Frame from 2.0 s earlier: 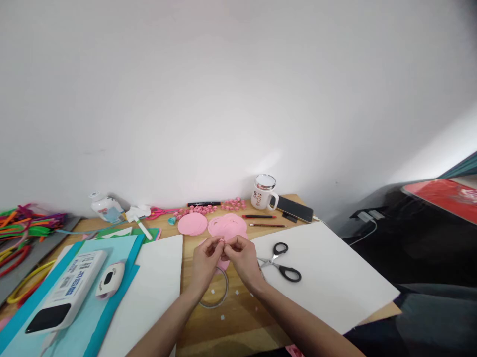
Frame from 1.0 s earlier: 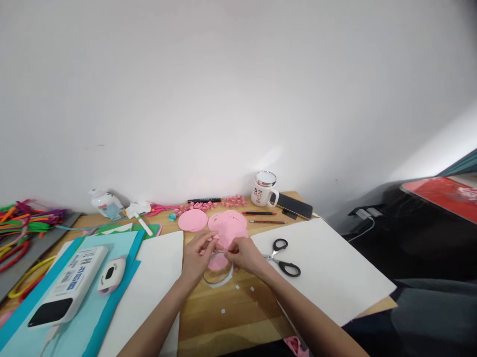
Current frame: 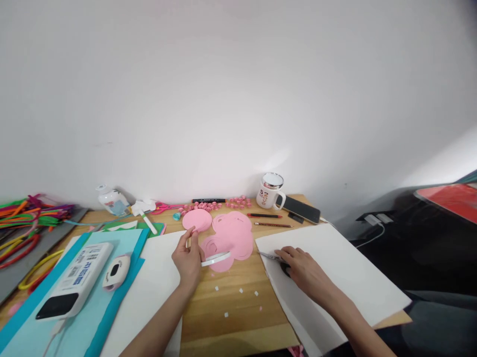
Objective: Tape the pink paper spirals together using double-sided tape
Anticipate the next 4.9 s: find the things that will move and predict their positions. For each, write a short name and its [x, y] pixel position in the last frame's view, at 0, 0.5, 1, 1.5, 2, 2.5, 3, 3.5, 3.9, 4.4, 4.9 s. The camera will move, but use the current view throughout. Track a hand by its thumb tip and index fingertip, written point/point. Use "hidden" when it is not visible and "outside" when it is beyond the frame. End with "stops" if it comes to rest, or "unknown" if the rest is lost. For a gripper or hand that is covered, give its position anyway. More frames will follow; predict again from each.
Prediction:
black-handled scissors: [279, 261] [240, 273] [241, 273] [230, 279] [237, 272] [278, 265] [281, 261] stops
roll of double-sided tape: [216, 259] [216, 260] [213, 256] [214, 257] [215, 257] [223, 274] stops
small rolled pink paper flower: [193, 230] [193, 231] [190, 231] [191, 231] [193, 230] [223, 244] [227, 249] stops
left hand: [198, 232]/[194, 226] [198, 233]/[195, 228] [196, 233]/[193, 227] [197, 233]/[192, 226] [198, 234]/[194, 227] [225, 249]/[228, 244] [232, 250]/[233, 251] stops
right hand: [297, 267]/[275, 255] [235, 281]/[230, 259] [241, 273]/[232, 255] [225, 294]/[222, 268] [226, 286]/[228, 275] [294, 269]/[272, 259] [268, 251]/[266, 253] [267, 250]/[267, 254] [268, 251]/[267, 254] [258, 245]/[262, 255] [233, 254]/[236, 262]

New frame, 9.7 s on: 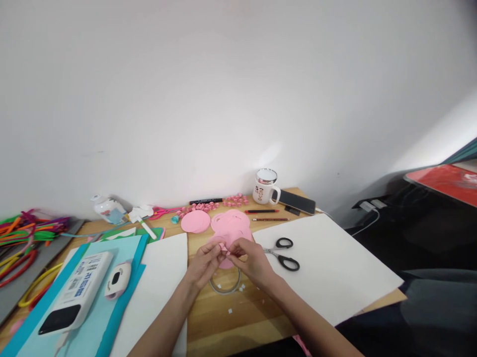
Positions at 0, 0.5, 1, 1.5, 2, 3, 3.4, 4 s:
small rolled pink paper flower: [224, 248] [225, 248] [226, 247] [230, 251] [229, 249] [225, 242] [222, 217] [228, 202]
left hand: [222, 247]/[225, 246] [224, 248]/[227, 246] [225, 248]/[228, 248] [231, 254]/[234, 252] [233, 249]/[235, 247] [232, 244]/[234, 243] [219, 230]/[218, 225] [211, 238]/[213, 232]
right hand: [229, 256]/[229, 255] [231, 250]/[228, 254] [230, 252]/[228, 255] [231, 250]/[233, 252] [236, 251]/[231, 252] [230, 249]/[223, 247] [225, 219]/[223, 218] [230, 202]/[230, 203]

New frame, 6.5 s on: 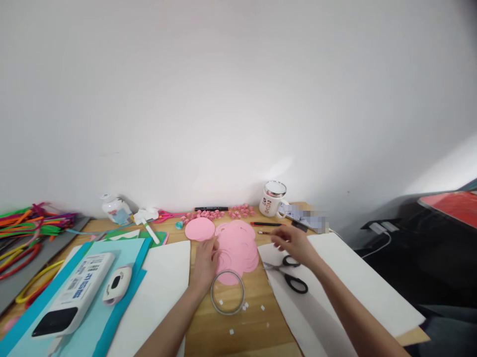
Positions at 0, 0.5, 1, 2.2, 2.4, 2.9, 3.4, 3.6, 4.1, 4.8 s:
roll of double-sided tape: [227, 292] [226, 294] [222, 305] stops
pink paper spiral: [224, 258] [218, 256] [211, 249] [218, 253] [226, 249] [227, 245] [226, 248] [225, 248] [223, 252] [222, 261]
left hand: [218, 252]/[221, 238] [213, 247]/[214, 237] [205, 242]/[203, 231] [219, 251]/[214, 237] [221, 250]/[212, 232] [219, 246]/[210, 230] [218, 245]/[209, 230] [216, 244]/[208, 230] [217, 243]/[213, 234] [219, 245]/[220, 242]
right hand: [273, 237]/[272, 238] [242, 285]/[233, 274] [234, 268]/[234, 255] [228, 250]/[227, 247] [234, 244]/[230, 243] [236, 243]/[236, 233] [230, 250]/[233, 235] [231, 249]/[234, 235] [228, 255]/[228, 241] [227, 252]/[225, 257]

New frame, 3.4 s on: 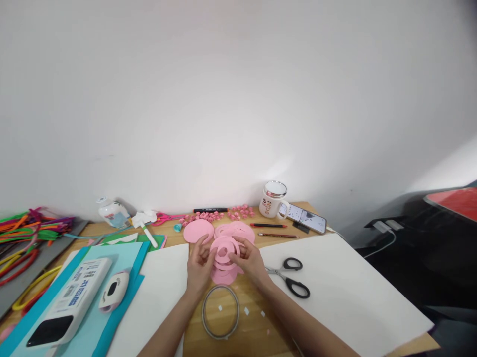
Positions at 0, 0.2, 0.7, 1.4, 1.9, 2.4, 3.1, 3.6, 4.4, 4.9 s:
black-handled scissors: [287, 276] [287, 276] [287, 276] [287, 276] [287, 276] [287, 276] [286, 274] [286, 269] [241, 264] [244, 268]
pink paper spiral: [224, 252] [224, 252] [222, 256] [221, 266] [221, 275] [220, 272] [222, 265] [223, 266] [222, 270] [223, 271]
left hand: [217, 250]/[207, 234] [215, 248]/[207, 234] [215, 247]/[212, 238] [217, 249]/[219, 246] [222, 253]/[225, 252] [220, 251]/[216, 239] [219, 251]/[219, 241] [219, 251]/[223, 250] [224, 258]/[222, 261] [226, 261]/[224, 261]
right hand: [229, 255]/[232, 238] [230, 254]/[233, 239] [226, 260]/[227, 245] [226, 257]/[224, 261] [228, 254]/[226, 256] [227, 265]/[227, 251] [306, 282]/[283, 266] [301, 275]/[284, 264] [252, 276]/[234, 260] [246, 280]/[238, 266]

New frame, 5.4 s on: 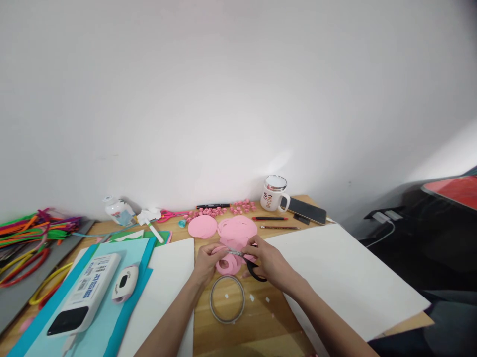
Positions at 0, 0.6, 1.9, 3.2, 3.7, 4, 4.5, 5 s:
black-handled scissors: [247, 258] [252, 256] [261, 255] [294, 260] stops
left hand: [229, 251]/[228, 251] [228, 249]/[227, 251] [227, 247]/[228, 249] [223, 240]/[223, 239] [225, 243]/[224, 243] [227, 244]/[225, 244] [225, 240]/[225, 243] [226, 238]/[226, 241]
right hand: [250, 269]/[241, 258] [251, 271]/[248, 254] [269, 265]/[259, 253] [227, 242]/[224, 241] [226, 244]/[226, 246] [227, 243]/[228, 246] [229, 243]/[226, 243] [230, 243]/[228, 240]

